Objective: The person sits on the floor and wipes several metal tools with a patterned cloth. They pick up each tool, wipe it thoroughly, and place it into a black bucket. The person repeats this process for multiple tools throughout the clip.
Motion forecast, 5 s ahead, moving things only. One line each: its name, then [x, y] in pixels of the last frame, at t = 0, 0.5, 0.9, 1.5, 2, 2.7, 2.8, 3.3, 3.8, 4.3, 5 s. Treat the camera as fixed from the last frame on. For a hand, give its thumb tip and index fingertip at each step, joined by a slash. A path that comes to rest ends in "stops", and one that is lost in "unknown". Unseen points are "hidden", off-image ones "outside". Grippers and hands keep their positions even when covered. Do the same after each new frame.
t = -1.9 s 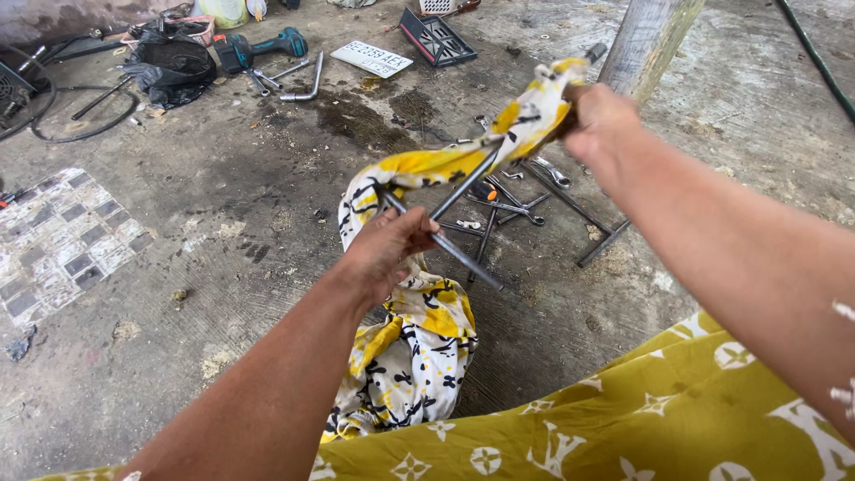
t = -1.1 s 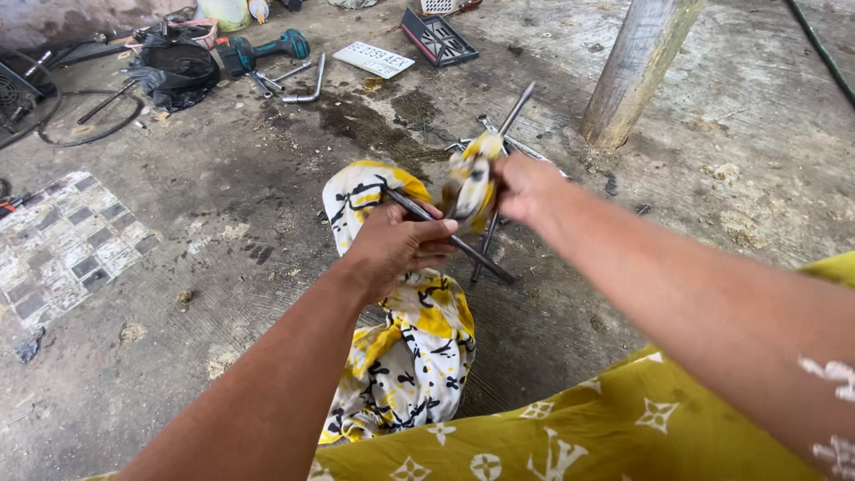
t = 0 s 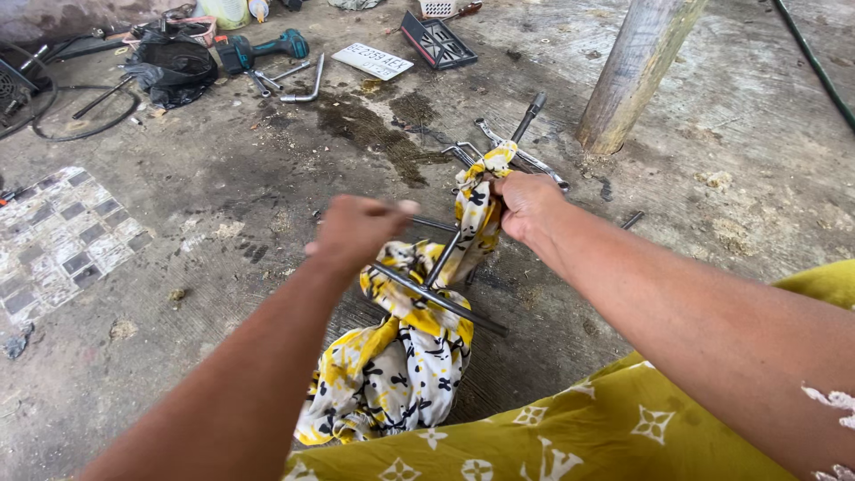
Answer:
yellow and white patterned cloth: [412, 314] [425, 316] [427, 316] [429, 303] [427, 315] [410, 323] [410, 324] [405, 338] [407, 328] [397, 341] [327, 209]
silver T-handle socket wrench: [481, 194] [475, 209] [491, 186] [465, 171] [490, 179] [413, 175] [402, 176] [348, 185] [321, 241] [291, 265] outside
left hand: [408, 215]/[398, 226] [460, 247]/[456, 266] [472, 243]/[477, 261] [452, 218]/[454, 241] [475, 230]/[484, 250] [376, 180]/[388, 194] [381, 156]/[396, 169] [329, 149]/[341, 157] [286, 205]/[297, 208] [248, 254]/[254, 246] outside
right hand: [493, 179]/[485, 174] [533, 138]/[524, 133] [558, 68]/[543, 71] [486, 124]/[473, 128] [529, 80]/[512, 83] [423, 210]/[420, 205] [410, 214]/[408, 210] [417, 267]/[408, 241] [506, 222]/[512, 222] [454, 225]/[458, 246] outside

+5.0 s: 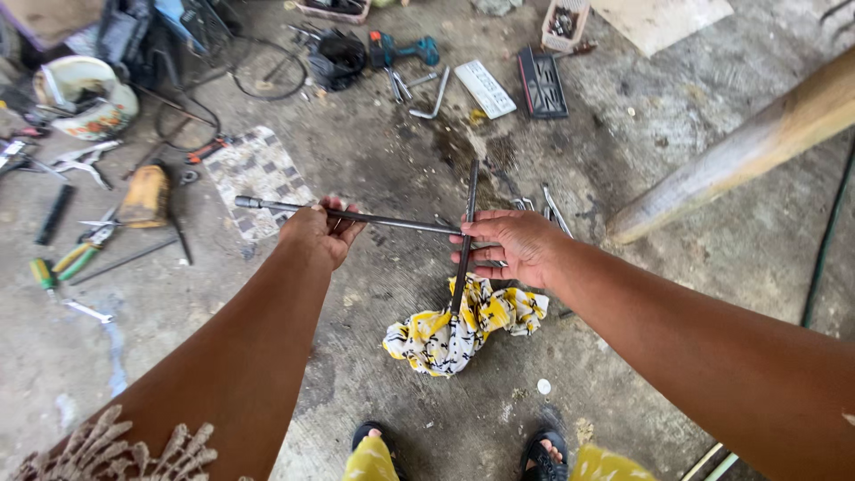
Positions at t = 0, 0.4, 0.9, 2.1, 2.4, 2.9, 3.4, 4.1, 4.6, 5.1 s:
silver T-handle socket wrench: [363, 218] [275, 163] [56, 137] outside outside outside outside outside outside outside
left hand: [318, 212]/[330, 202] [186, 145]/[204, 142] outside outside outside outside outside outside outside outside
right hand: [466, 228]/[465, 225] [401, 159]/[402, 149] [132, 81]/[137, 77] outside outside outside outside outside outside outside

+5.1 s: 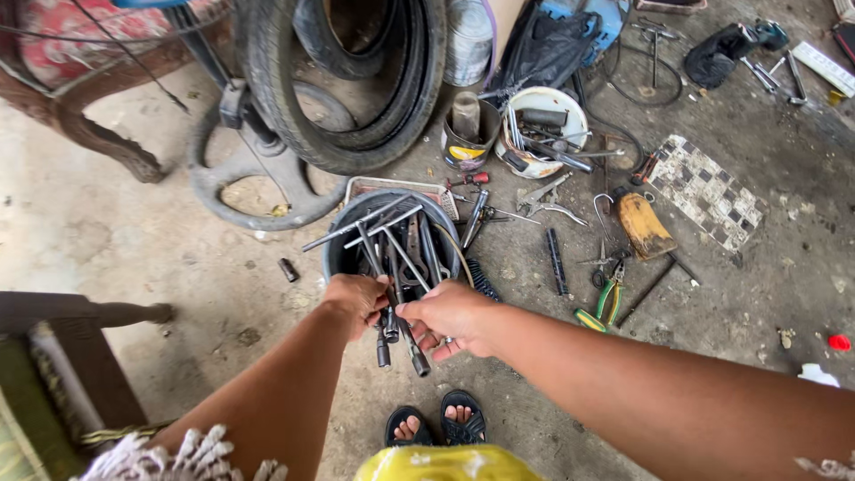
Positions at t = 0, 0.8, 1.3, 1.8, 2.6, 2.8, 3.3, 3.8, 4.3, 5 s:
silver T-handle socket wrench: [389, 294] [420, 289] [423, 279] [423, 279] hidden hidden hidden hidden hidden hidden
left hand: [387, 280]/[391, 286] [411, 269]/[410, 278] [428, 271]/[428, 282] [596, 194]/[588, 202] outside outside outside outside outside outside
right hand: [398, 313]/[407, 326] [431, 309]/[431, 305] [461, 299]/[459, 290] [645, 223]/[647, 215] outside outside outside outside outside outside

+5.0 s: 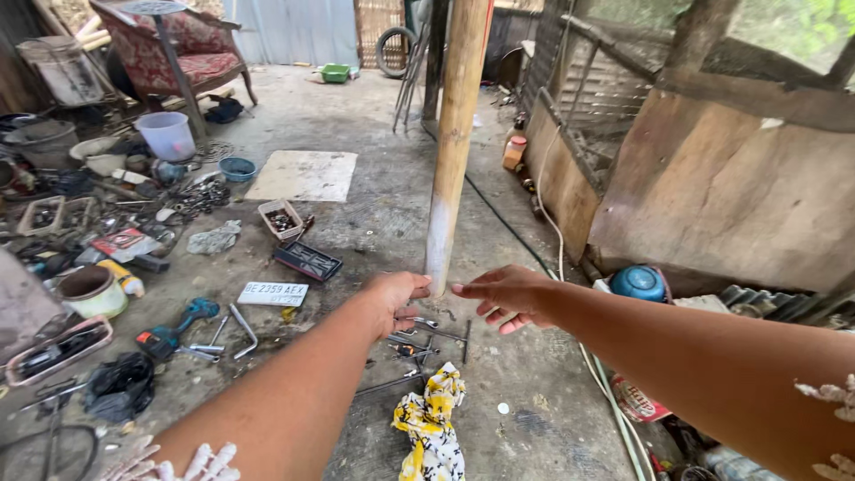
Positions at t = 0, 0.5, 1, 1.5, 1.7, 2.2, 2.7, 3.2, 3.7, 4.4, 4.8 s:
yellow and white patterned cloth: [432, 425] [432, 425] [432, 425] [432, 425] [432, 425] [414, 419] [430, 422] [423, 433] [423, 437] stops
left hand: [426, 280]/[426, 284] [387, 267]/[387, 273] [393, 267]/[394, 273] [386, 338]/[386, 342] [384, 369]/[383, 373] [394, 419]/[379, 421] [421, 418]/[410, 419] [380, 414]/[381, 415] [377, 428]/[379, 429] stops
right hand: [453, 288]/[466, 295] [439, 278]/[444, 281] [430, 276]/[433, 281] [421, 340]/[422, 341] [414, 372]/[415, 370] [420, 413]/[428, 409] [440, 372]/[443, 371] [418, 378]/[418, 381] [416, 389]/[413, 385] [433, 387]/[433, 382] [414, 399]/[421, 397]

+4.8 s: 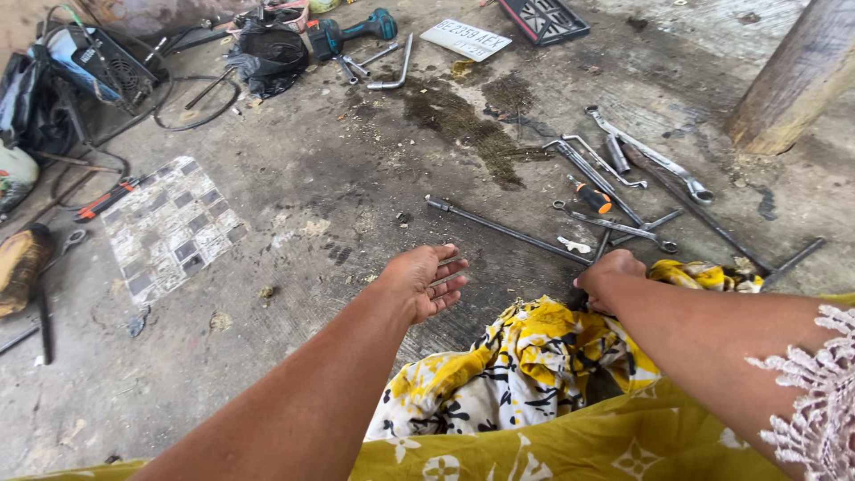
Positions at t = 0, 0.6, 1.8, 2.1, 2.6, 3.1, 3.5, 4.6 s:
yellow and white patterned cloth: [534, 363] [534, 363] [560, 322] [531, 326] [536, 321] [570, 276] [555, 300] [553, 288]
dark T-handle socket wrench: [514, 232] [503, 242] [523, 150] [543, 128] [550, 133] [558, 165] [571, 168] [619, 187]
left hand: [452, 248]/[460, 254] [490, 254]/[497, 267] [525, 206]/[529, 202] [539, 219]/[543, 211] [522, 219]/[527, 207] [526, 236]/[531, 228] [530, 244]/[532, 239] [588, 259]/[612, 248]
right hand: [576, 281]/[593, 289] [551, 262]/[566, 267] [675, 155]/[649, 160] [533, 156]/[538, 151] [594, 206]/[596, 213] [638, 43]/[632, 28] [684, 164]/[673, 170] [629, 123]/[608, 117]

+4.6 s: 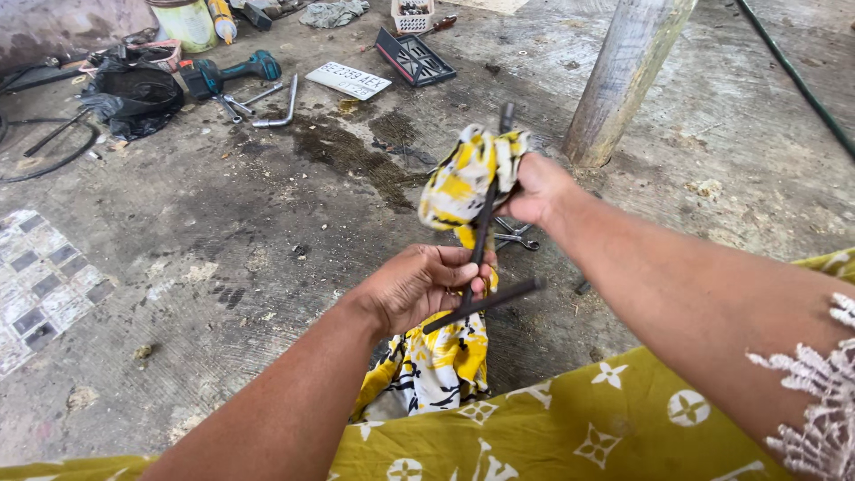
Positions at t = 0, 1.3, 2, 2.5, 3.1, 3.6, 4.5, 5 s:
yellow and white patterned cloth: [454, 301] [442, 314] [442, 315] [432, 306] [427, 331] [447, 295] [446, 304] [439, 310]
dark T-handle socket wrench: [489, 207] [461, 181] [453, 169] [418, 176] [368, 185] [317, 172] [339, 202] [298, 208]
left hand: [471, 269]/[489, 258] [457, 250]/[467, 253] [453, 237]/[466, 236] [402, 156]/[409, 178] [372, 162]/[371, 176] [314, 159]/[327, 169] [319, 188]/[338, 190] [279, 190]/[301, 189]
right hand: [493, 154]/[476, 150] [465, 182]/[451, 183] [450, 196]/[435, 197] [430, 212]/[420, 210] [426, 289]/[422, 292] [482, 187]/[471, 176] [458, 162]/[445, 169] [423, 231]/[417, 233]

